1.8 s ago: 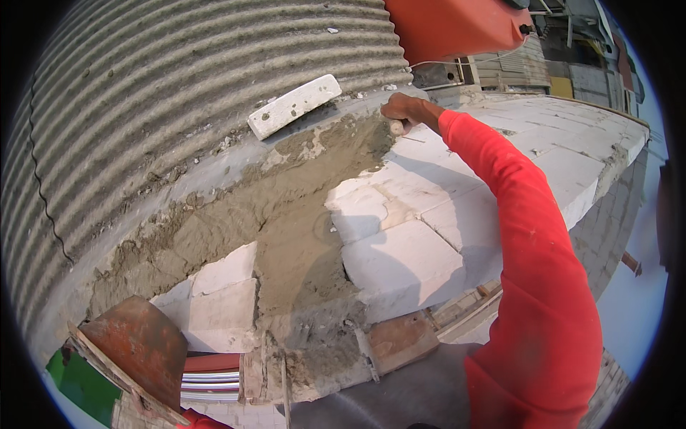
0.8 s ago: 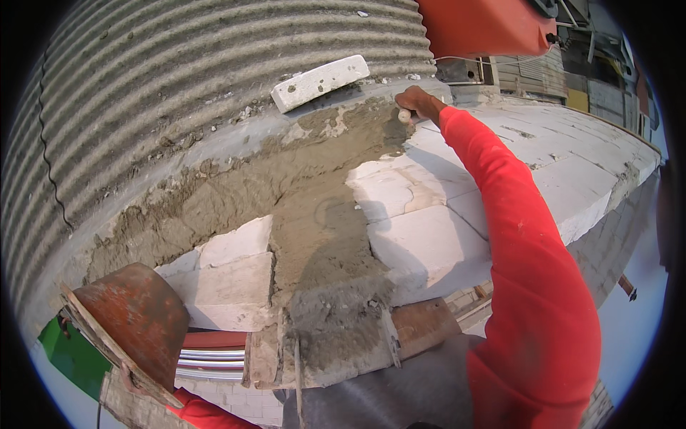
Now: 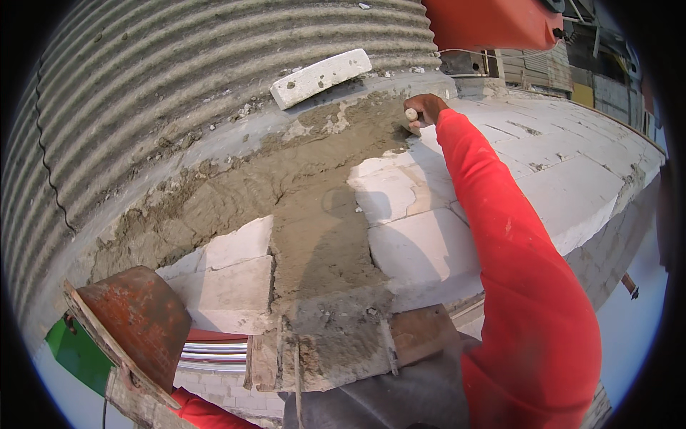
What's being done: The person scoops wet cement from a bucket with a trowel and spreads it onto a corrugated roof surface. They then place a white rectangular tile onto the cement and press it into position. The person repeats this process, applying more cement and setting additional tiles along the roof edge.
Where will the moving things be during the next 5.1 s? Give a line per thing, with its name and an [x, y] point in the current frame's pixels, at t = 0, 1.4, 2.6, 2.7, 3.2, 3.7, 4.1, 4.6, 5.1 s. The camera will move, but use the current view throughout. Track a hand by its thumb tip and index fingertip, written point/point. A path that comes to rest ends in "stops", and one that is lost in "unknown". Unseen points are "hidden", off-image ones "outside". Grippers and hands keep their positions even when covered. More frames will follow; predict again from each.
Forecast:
orange cement bucket: [129, 330] [135, 355] [139, 333] [136, 324] [130, 321] [131, 307] [139, 348] [147, 389] [144, 356]
pointed trowel with pale wooden handle: [406, 124] [87, 334] [340, 274] [417, 192] [415, 123] [438, 99] [109, 338] [190, 339] [194, 381]
left hand: [137, 373]/[121, 369] [121, 384]/[86, 345] [132, 388]/[106, 359] [131, 376]/[112, 350] [132, 366]/[124, 356] [134, 356]/[125, 346] [125, 381]/[89, 348] [137, 398]/[106, 370] [133, 385]/[103, 365]
right hand: [413, 122]/[413, 115] [159, 356]/[109, 343] [434, 303]/[415, 236] [475, 203]/[464, 148] [440, 128]/[441, 124] [482, 117]/[488, 94] [242, 403]/[218, 390] [226, 347]/[231, 340] [228, 400]/[254, 384]

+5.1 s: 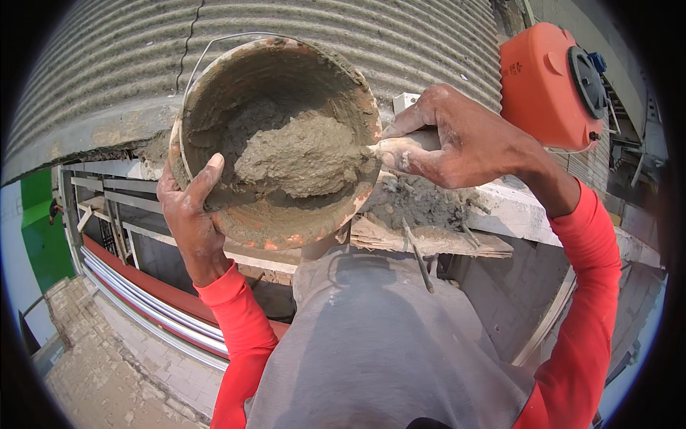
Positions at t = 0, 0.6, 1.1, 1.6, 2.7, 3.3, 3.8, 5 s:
orange cement bucket: [277, 144] [202, 175] [168, 198] [159, 200] [192, 175] [278, 140] [276, 151] [189, 189]
pointed trowel with pale wooden handle: [359, 152] [499, 150] [479, 163] [465, 149] [522, 120] [319, 70] [329, 173] [495, 160]
left hand: [220, 163]/[201, 131] [179, 212]/[172, 197] [152, 241]/[138, 235] [158, 239]/[133, 234] [160, 216]/[161, 200] [234, 153]/[214, 115] [250, 159]/[228, 125] [169, 225]/[161, 211]
right hand: [405, 156]/[422, 162] [524, 158]/[522, 146] [498, 174]/[497, 170] [470, 131]/[471, 129] [545, 132]/[544, 123] [392, 116]/[383, 95] [367, 174]/[381, 173] [509, 166]/[512, 161]

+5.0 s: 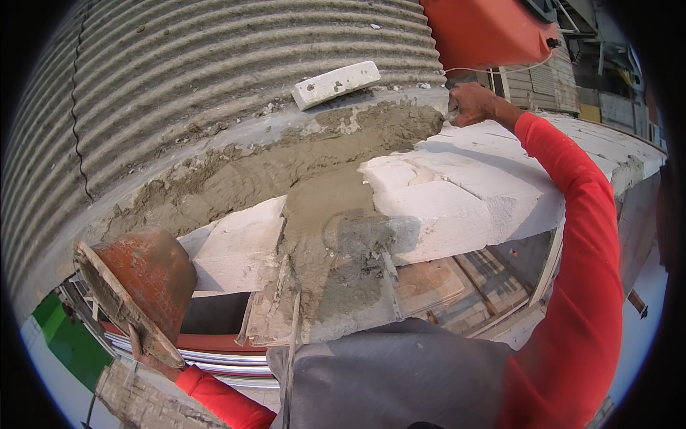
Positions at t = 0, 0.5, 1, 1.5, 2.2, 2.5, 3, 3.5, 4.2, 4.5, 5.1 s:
orange cement bucket: [137, 292] [136, 285] [142, 267] [134, 303] [139, 313] [144, 320] [148, 314] [141, 275] [130, 291] [124, 300] [117, 315]
pointed trowel with pale wooden handle: [439, 118] [439, 105] [465, 52] [132, 250] [155, 270] [179, 234] [205, 284] [253, 245] [442, 123] [427, 125] [399, 127]
left hand: [137, 333]/[128, 321] [137, 338]/[129, 321] [125, 323]/[124, 302] [111, 315]/[91, 278] [121, 323]/[99, 284] [127, 330]/[106, 301] [129, 328]/[109, 301] [115, 327]/[99, 300] [135, 331]/[121, 329] [133, 340]/[121, 343] [132, 347]/[121, 345]
right hand: [459, 121]/[462, 111] [464, 106]/[462, 99] [552, 142]/[549, 89] [198, 264]/[171, 242] [202, 279]/[202, 270] [239, 251]/[232, 232] [232, 284]/[242, 274] [330, 259]/[336, 217] [461, 126]/[465, 120] [449, 130]/[447, 126] [413, 113]/[412, 110]

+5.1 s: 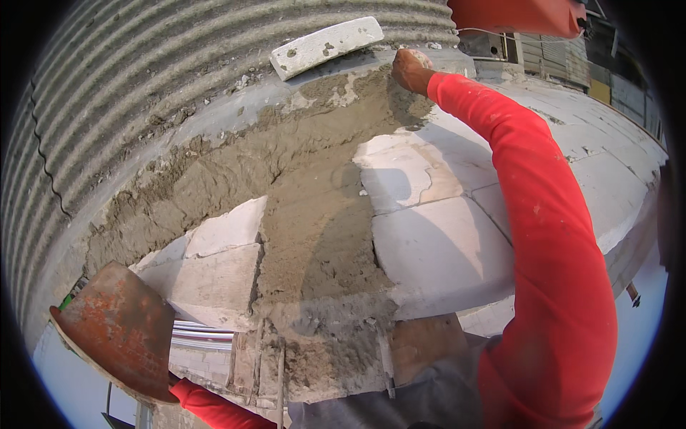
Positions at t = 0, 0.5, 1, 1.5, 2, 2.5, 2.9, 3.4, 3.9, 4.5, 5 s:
orange cement bucket: [116, 330] [114, 307] [63, 307] [52, 257] [94, 177] [74, 286] [106, 344] [95, 321] [77, 292] [72, 354] [86, 303]
pointed trowel with pale wooden handle: [405, 94] [457, 31] hidden [103, 202] [169, 250] [453, 97] [429, 105] [478, 104] [501, 172] [542, 73] [539, 71]
left hand: [135, 360]/[125, 359] [127, 344]/[117, 334] [72, 357]/[54, 335] unknown
right hand: [422, 80]/[422, 76] [484, 49]/[485, 31] unknown

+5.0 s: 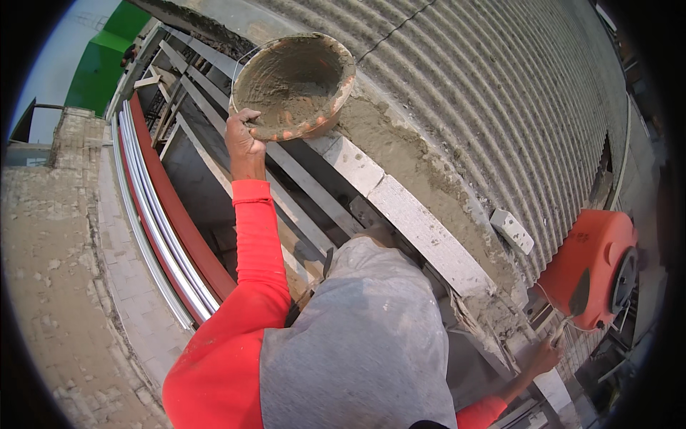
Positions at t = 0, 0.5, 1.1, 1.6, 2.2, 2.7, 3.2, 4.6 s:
orange cement bucket: [294, 86] [303, 96] [303, 96] [303, 96] [303, 96] hidden hidden hidden
pointed trowel with pale wooden handle: [573, 309] [578, 315] [581, 318] [584, 329] hidden hidden hidden [278, 284]
white rectangular block: [512, 231] [512, 231] [518, 233] [515, 225] [522, 212] [517, 222] [560, 209] [416, 359]
left hand: [250, 112]/[247, 102] [210, 100]/[223, 96] [496, 235]/[510, 210] [509, 225]/[507, 211] [532, 210]/[521, 204] [524, 213]/[513, 209] [547, 188]/[544, 185] [419, 348]/[425, 332]
right hand: [555, 332]/[562, 335] [558, 338]/[567, 337] [556, 338]/[562, 341] [559, 342]/[565, 346] [549, 338]/[552, 343] [558, 344]/[559, 350] unknown

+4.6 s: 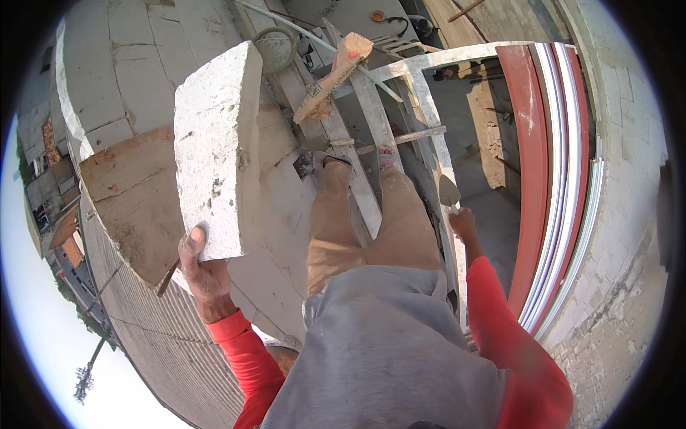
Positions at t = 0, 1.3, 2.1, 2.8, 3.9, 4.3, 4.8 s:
pointed trowel with pale wooden handle: [451, 199] [410, 131] [381, 100] [381, 97] [308, 95] [316, 122] [321, 123]
white rectangular block: [217, 150] [373, 126] [382, 134] [381, 135] [383, 141] [384, 134] [386, 127]
left hand: [187, 237]/[199, 215] [379, 150]/[363, 144] [378, 159]/[370, 153] [361, 149]/[357, 147] [382, 164]/[376, 146] [382, 161]/[374, 144] [385, 160]/[383, 145]
right hand: [454, 214]/[456, 217] [407, 155]/[408, 157] [377, 120]/[387, 115] [382, 119]/[393, 112] [316, 112]/[323, 107] [327, 128]/[329, 120] [334, 149]/[334, 143]

